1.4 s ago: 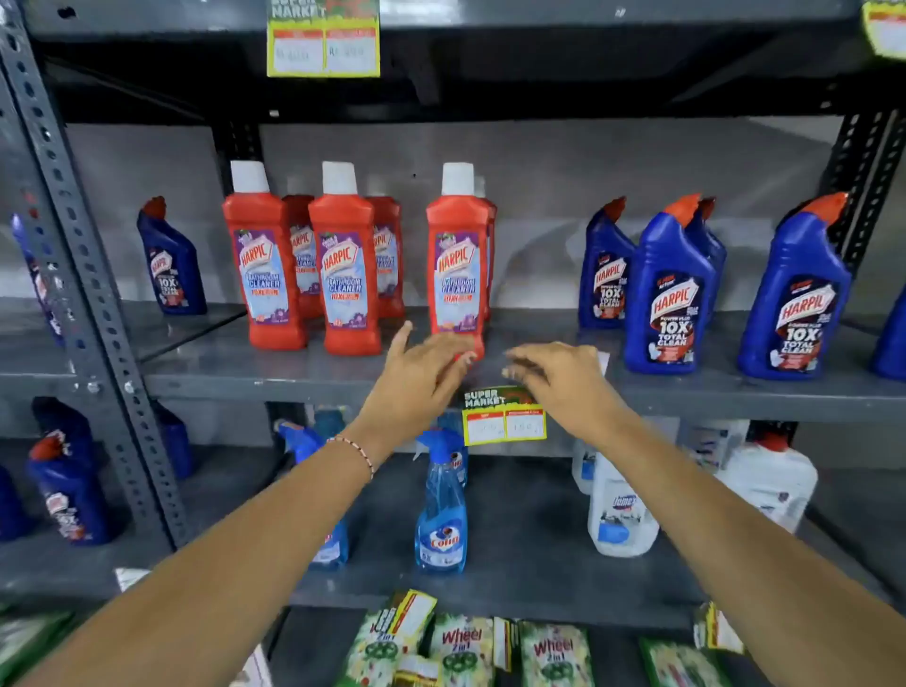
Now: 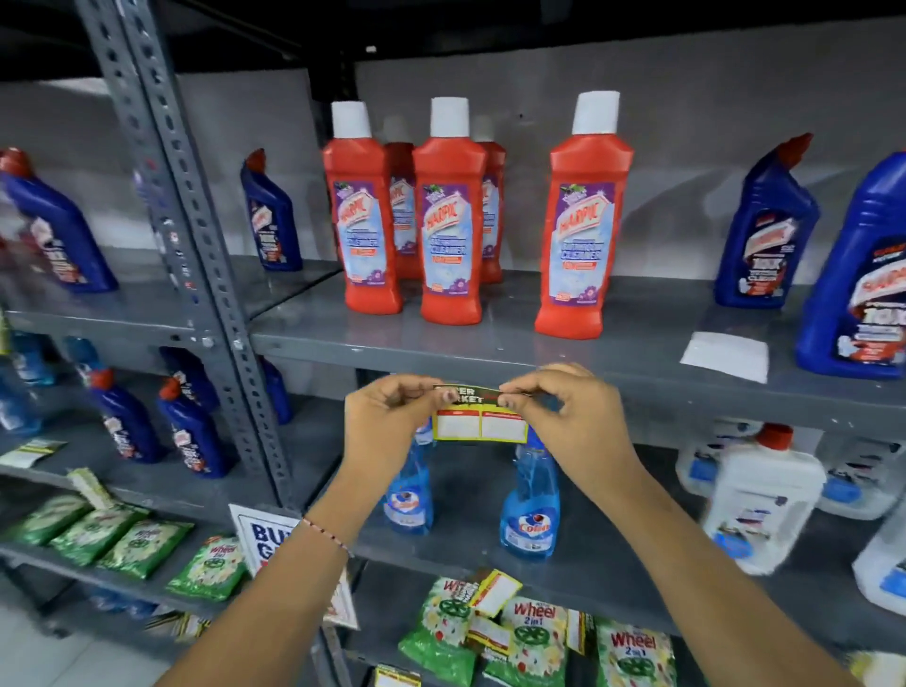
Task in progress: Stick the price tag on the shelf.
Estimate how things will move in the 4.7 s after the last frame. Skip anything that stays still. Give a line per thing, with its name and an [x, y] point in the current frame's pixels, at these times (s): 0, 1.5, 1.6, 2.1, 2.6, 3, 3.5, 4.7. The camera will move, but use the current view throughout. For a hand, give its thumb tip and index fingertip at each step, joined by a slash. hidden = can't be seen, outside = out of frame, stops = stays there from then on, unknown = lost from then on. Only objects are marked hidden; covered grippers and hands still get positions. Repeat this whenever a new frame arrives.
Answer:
yellow and green price tag: [480, 416] [417, 386] stops
yellow and green price tag: [725, 356] [698, 356] [691, 361] [779, 386] outside outside [893, 439] [834, 430]
yellow and green price tag: [878, 669] [878, 669] [878, 669] [878, 669] [878, 669] [878, 669] [878, 669] outside
left hand: [448, 400]/[444, 390] [635, 329]/[644, 313] [632, 326]/[645, 307] [777, 381]/[768, 379] outside outside outside [829, 677]/outside
right hand: [508, 401]/[504, 389] [701, 363]/[706, 357] [694, 390]/[723, 361] [890, 386]/[866, 368] outside outside outside [862, 685]/outside

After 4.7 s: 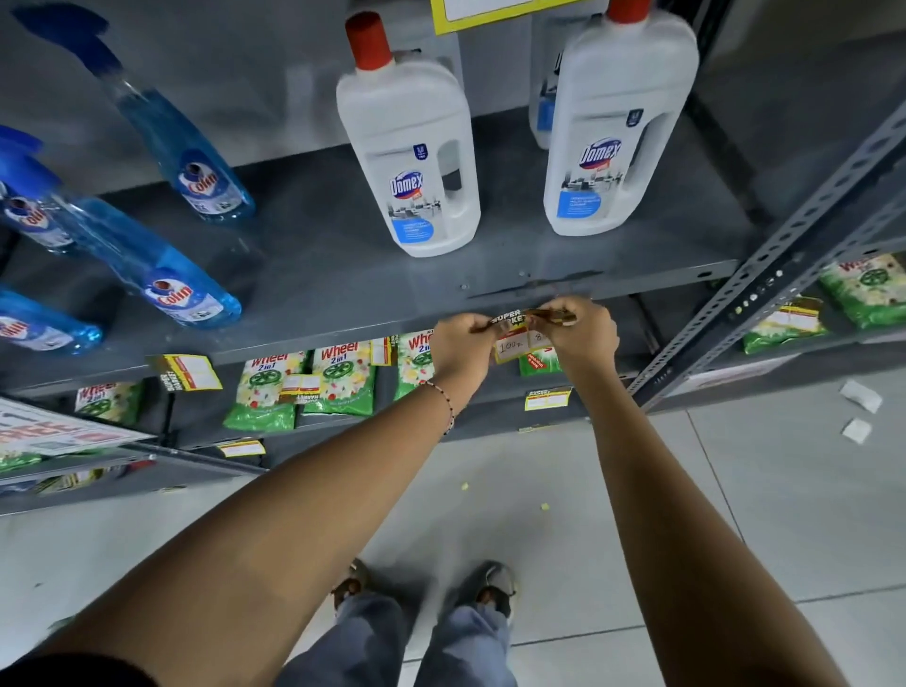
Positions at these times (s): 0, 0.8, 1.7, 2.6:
yellow and green price tag: [518, 337] [523, 326] [542, 324] [542, 324]
yellow and green price tag: [187, 373] [187, 373] [187, 373] [166, 393]
left hand: [504, 320]/[502, 332] [490, 306]/[467, 337] [156, 406]/[151, 404] [125, 378]/[124, 378]
right hand: [526, 317]/[536, 315] [558, 306]/[566, 283] [238, 366]/[224, 352] [157, 377]/[155, 375]

